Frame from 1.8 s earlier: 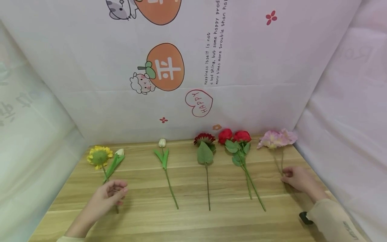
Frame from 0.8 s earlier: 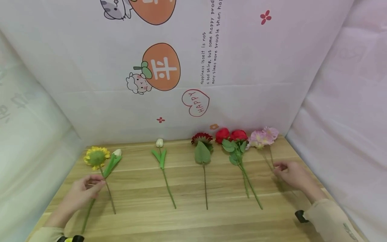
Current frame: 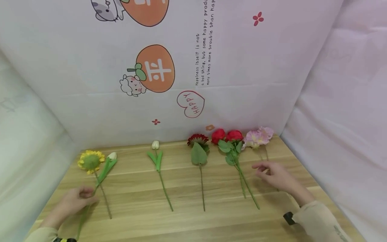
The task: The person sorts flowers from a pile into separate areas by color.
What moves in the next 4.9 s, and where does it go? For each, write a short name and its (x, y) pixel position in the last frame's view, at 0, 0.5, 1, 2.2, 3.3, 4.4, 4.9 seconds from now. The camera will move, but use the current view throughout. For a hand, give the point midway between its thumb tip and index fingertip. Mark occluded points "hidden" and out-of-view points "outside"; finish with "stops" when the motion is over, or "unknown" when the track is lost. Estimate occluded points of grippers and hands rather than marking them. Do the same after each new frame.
yellow sunflower: (92, 163) (92, 163) (92, 163) (91, 163) (91, 146) (134, 124) (147, 124)
left hand: (100, 194) (96, 202) (96, 202) (104, 189) (105, 177) (151, 162) (172, 160)
right hand: (258, 171) (253, 173) (252, 174) (253, 175) (250, 175) (216, 183) (192, 194)

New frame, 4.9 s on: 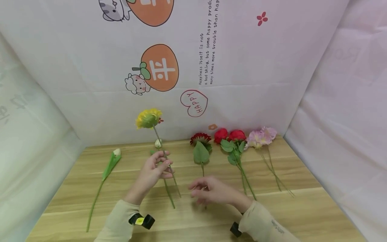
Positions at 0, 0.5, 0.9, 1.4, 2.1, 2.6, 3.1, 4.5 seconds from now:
yellow sunflower: (151, 122) (162, 121) (162, 126) (169, 125) (173, 131) (177, 136) (182, 143) (184, 144)
left hand: (174, 158) (183, 159) (182, 158) (186, 158) (184, 162) (170, 167) (159, 172) (154, 177)
right hand: (194, 192) (190, 191) (193, 191) (194, 189) (200, 188) (204, 186) (206, 188) (206, 185)

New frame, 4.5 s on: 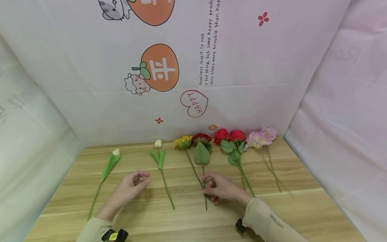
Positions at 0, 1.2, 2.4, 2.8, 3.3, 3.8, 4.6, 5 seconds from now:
left hand: (154, 177) (127, 176) (105, 190) (105, 191) (105, 191) (105, 191) (105, 191) (108, 186)
right hand: (206, 186) (206, 184) (207, 188) (207, 190) (206, 191) stops

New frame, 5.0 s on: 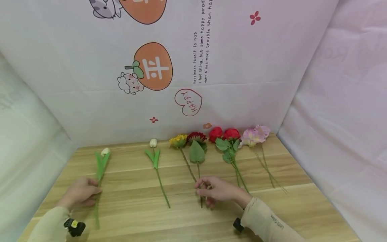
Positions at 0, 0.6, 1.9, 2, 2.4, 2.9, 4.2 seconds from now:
white tulip: (100, 171) (115, 158) (140, 156) (140, 156) (141, 159) (139, 164) (152, 166)
left hand: (103, 187) (123, 169) (150, 166) (150, 166) (152, 167) (150, 171) (159, 185)
right hand: (200, 191) (192, 190) (168, 198) (168, 199) (170, 197) (173, 194) (174, 189)

